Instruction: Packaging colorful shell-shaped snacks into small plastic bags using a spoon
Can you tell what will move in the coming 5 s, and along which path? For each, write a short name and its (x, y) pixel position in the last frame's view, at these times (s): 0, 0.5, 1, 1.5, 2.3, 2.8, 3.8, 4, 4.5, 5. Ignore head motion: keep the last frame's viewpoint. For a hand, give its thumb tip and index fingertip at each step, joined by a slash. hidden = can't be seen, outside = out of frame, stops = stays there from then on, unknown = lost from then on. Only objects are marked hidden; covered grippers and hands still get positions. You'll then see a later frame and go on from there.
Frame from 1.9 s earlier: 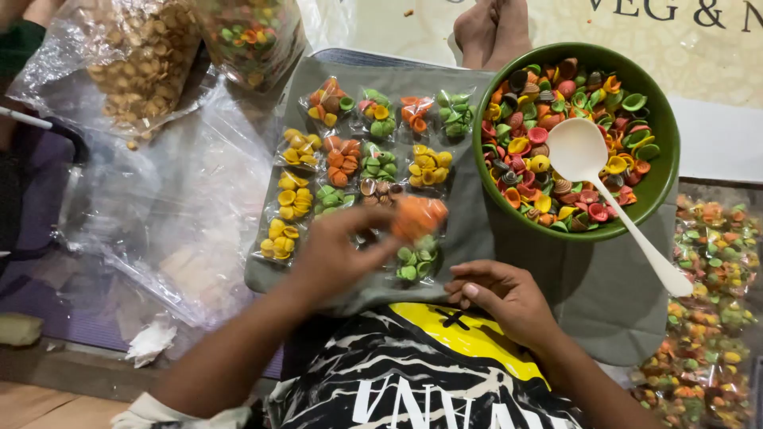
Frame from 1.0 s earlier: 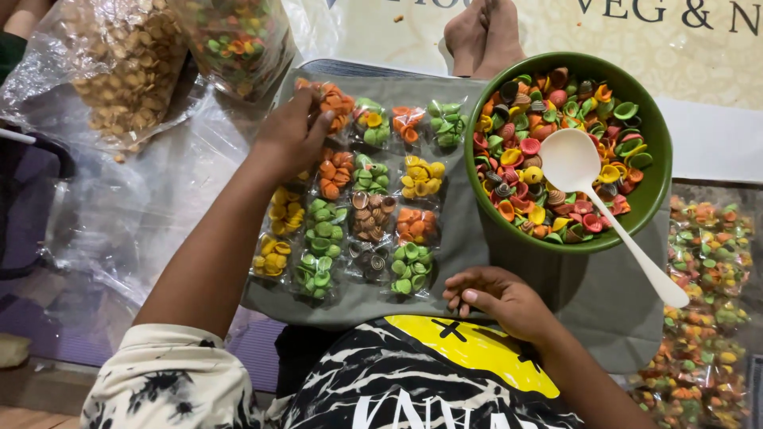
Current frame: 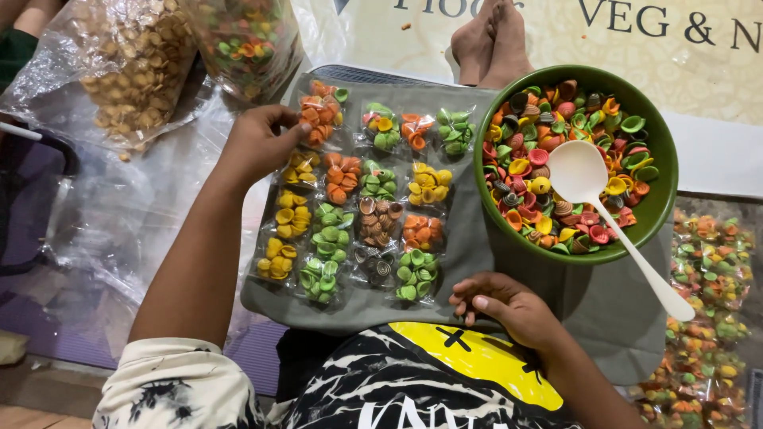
small clear plastic bag: hidden hidden hidden hidden (172, 235) (387, 225) (485, 289) (478, 292) (501, 287) (496, 289)
left hand: (308, 125)/(302, 129) (312, 149)/(290, 114) (238, 194)/(223, 180) (255, 251)/(233, 238) (175, 243)/(182, 224) (396, 222)/(402, 227) (483, 313)/(507, 285) (487, 320)/(515, 288) (487, 290)/(519, 269) (482, 271)/(517, 268)
right hand: (475, 300)/(458, 292) (479, 300)/(461, 286) (483, 302)/(466, 291) (497, 297)/(478, 287) (496, 289)/(476, 286) (492, 306)/(476, 300) (506, 312)/(500, 296) (506, 317)/(488, 296) (526, 307)/(499, 290) (551, 332)/(535, 289)

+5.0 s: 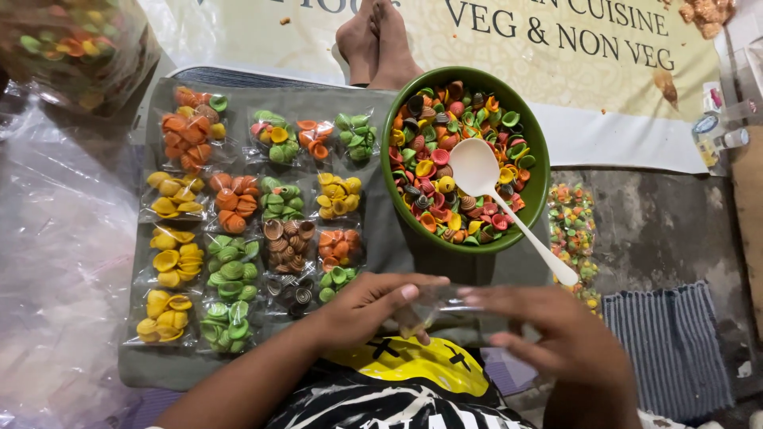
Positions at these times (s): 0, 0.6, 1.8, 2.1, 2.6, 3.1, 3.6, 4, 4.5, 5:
small clear plastic bag: (432, 309) (399, 248) (400, 208) (395, 207) (392, 210) (400, 213) (382, 206) stops
white plastic spoon: (497, 199) (520, 183) (512, 110) (496, 123) (509, 119) (521, 137) (538, 138) (523, 123) (521, 120) (528, 128)
pink shell snack: hidden hidden hidden (442, 178) (452, 159) (422, 180) (358, 232) stops
left hand: (416, 294)/(446, 282) (358, 248)/(392, 231) (360, 211)/(381, 188) (358, 213)/(374, 187) (358, 212)/(370, 187) (370, 217)/(382, 192) (346, 211)/(367, 192) (354, 213)/(371, 193) stops
right hand: (489, 344)/(468, 303) (589, 221)/(598, 204) (594, 72)/(578, 64) (564, 80)/(552, 76) (585, 66)/(576, 64) (625, 102)/(611, 104) (633, 102)/(622, 104) (592, 95)/(582, 89) (588, 87)/(573, 84) (597, 104)/(587, 97)

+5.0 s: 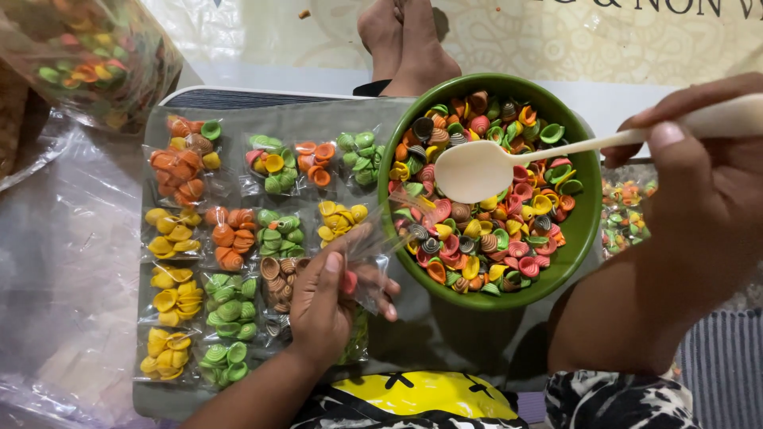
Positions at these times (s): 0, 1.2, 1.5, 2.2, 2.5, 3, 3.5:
white plastic spoon: (563, 150) (550, 151) (550, 147) (547, 153) (549, 156) (541, 163) (539, 162)
right hand: (659, 134)/(644, 122) (630, 109)/(609, 112) (640, 112)/(624, 103) (641, 115)/(629, 110) (646, 118)/(636, 123) (638, 139)/(616, 128) (618, 136)/(599, 122)

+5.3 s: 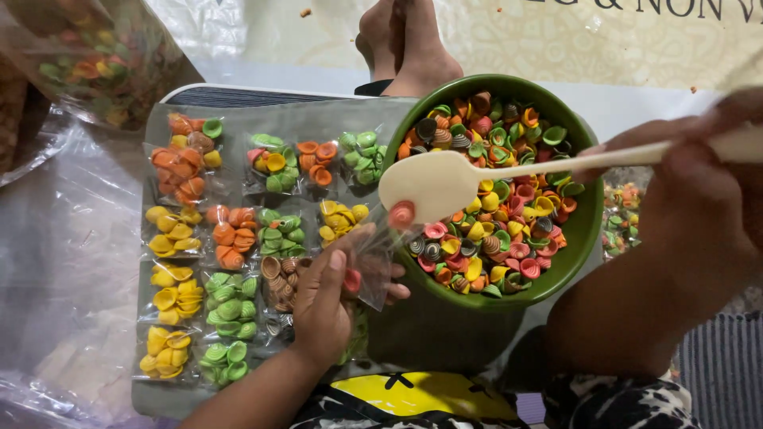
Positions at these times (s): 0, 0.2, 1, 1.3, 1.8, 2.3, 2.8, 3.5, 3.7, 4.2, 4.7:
small clear plastic bag: (376, 260) (375, 260) (386, 249) stops
white plastic spoon: (539, 168) (560, 176) (601, 124) (596, 123) (567, 123) (583, 135) (551, 123) (587, 153) (579, 178) (564, 167) (569, 171)
ridged pink shell snack: (402, 214) (366, 256) stops
right hand: (691, 148)/(674, 136) (762, 177)/(705, 219) (712, 92)/(711, 83) (706, 88)/(716, 72) (667, 87)/(681, 76) (672, 102)/(685, 91) (637, 75)/(646, 64) (702, 148)/(720, 142) (682, 179)/(693, 169) (629, 171)/(648, 162) (648, 168)/(660, 155)

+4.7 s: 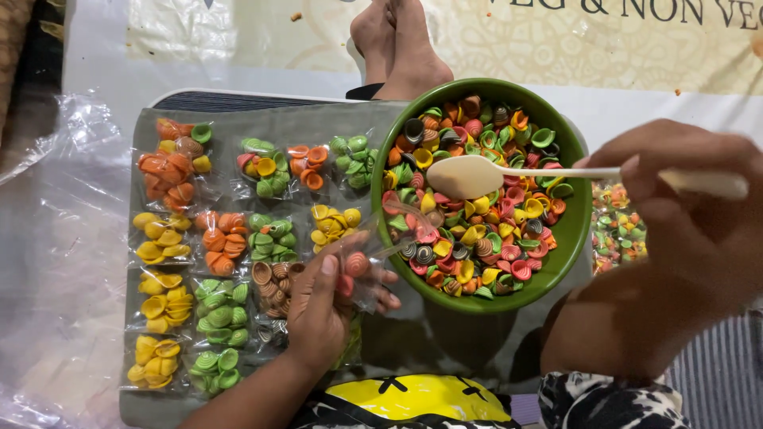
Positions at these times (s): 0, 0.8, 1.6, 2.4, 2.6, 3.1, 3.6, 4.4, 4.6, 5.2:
small clear plastic bag: (378, 253) (378, 255) (378, 258) (378, 258) (380, 259) (379, 258) (373, 265) (376, 268) stops
white plastic spoon: (554, 173) (551, 136) (602, 157) (574, 172) (572, 178) (588, 150) (547, 182) (510, 177) (558, 153) (547, 204)
pink shell snack: hidden (450, 199) (370, 256) (373, 256) (373, 255) (372, 256) (368, 262) (372, 265) (371, 262) (376, 266)
pink shell snack: hidden hidden hidden hidden hidden hidden (420, 248) (421, 259) (448, 222) (388, 257)
left hand: (331, 260)/(364, 237) (334, 264)/(363, 238) (334, 260)/(368, 236) (336, 260)/(370, 235) (336, 259)/(370, 236) (335, 259)/(366, 239) (330, 262)/(368, 255) (334, 267)/(373, 253) (333, 267)/(371, 247) (341, 267)/(372, 239)
right hand: (630, 169)/(642, 156) (636, 90)/(638, 82) (757, 160)/(702, 166) (647, 155)/(654, 139) (623, 173)/(629, 154) (696, 124)/(686, 106) (638, 152)/(639, 132) (570, 120)/(567, 98) (652, 92)/(658, 80) (718, 215)/(711, 191)

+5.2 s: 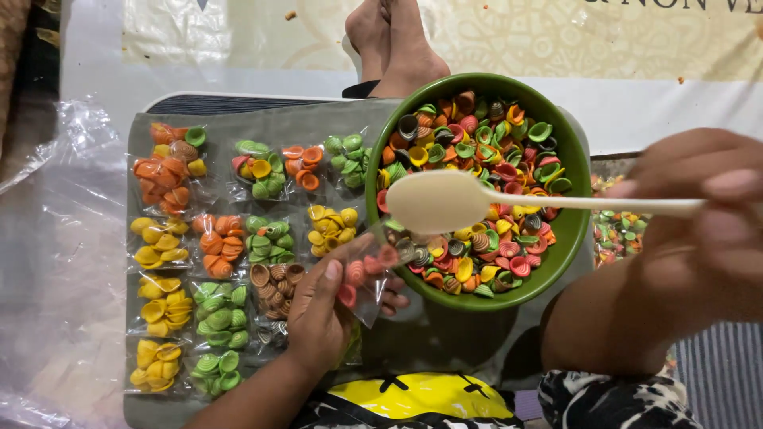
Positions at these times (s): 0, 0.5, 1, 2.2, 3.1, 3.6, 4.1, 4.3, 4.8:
small clear plastic bag: (377, 268) (375, 263) (370, 256) (367, 255) (376, 267) (369, 264) (369, 260) (374, 266) (371, 258)
white plastic spoon: (542, 201) (523, 149) (507, 204) (490, 156) (488, 173) (516, 148) (577, 150) (561, 184) (580, 176)
pink shell snack: (373, 266) (365, 262) (359, 259) (357, 254) (366, 269) (357, 267) (360, 260) (369, 272) hidden
pink shell snack: (387, 256) (381, 254) (376, 249) (373, 241) (384, 253) (376, 254) (379, 248) (379, 259) (367, 263)
pink shell snack: hidden hidden hidden (397, 234) (416, 253) (405, 186) (441, 178) (422, 221) hidden
left hand: (338, 268)/(369, 239) (329, 267)/(364, 240) (320, 265)/(355, 236) (319, 261)/(353, 232) (331, 281)/(368, 245) (318, 272)/(356, 239) (323, 265)/(358, 237) (333, 269)/(367, 241) (324, 262)/(361, 241)
right hand: (717, 210)/(709, 186) (618, 127)/(636, 113) (580, 230)/(572, 234) (557, 98)/(550, 93) (551, 103)/(544, 99) (608, 85)/(610, 74) (738, 103)/(729, 89) (720, 163)/(693, 171) outside/(700, 191)

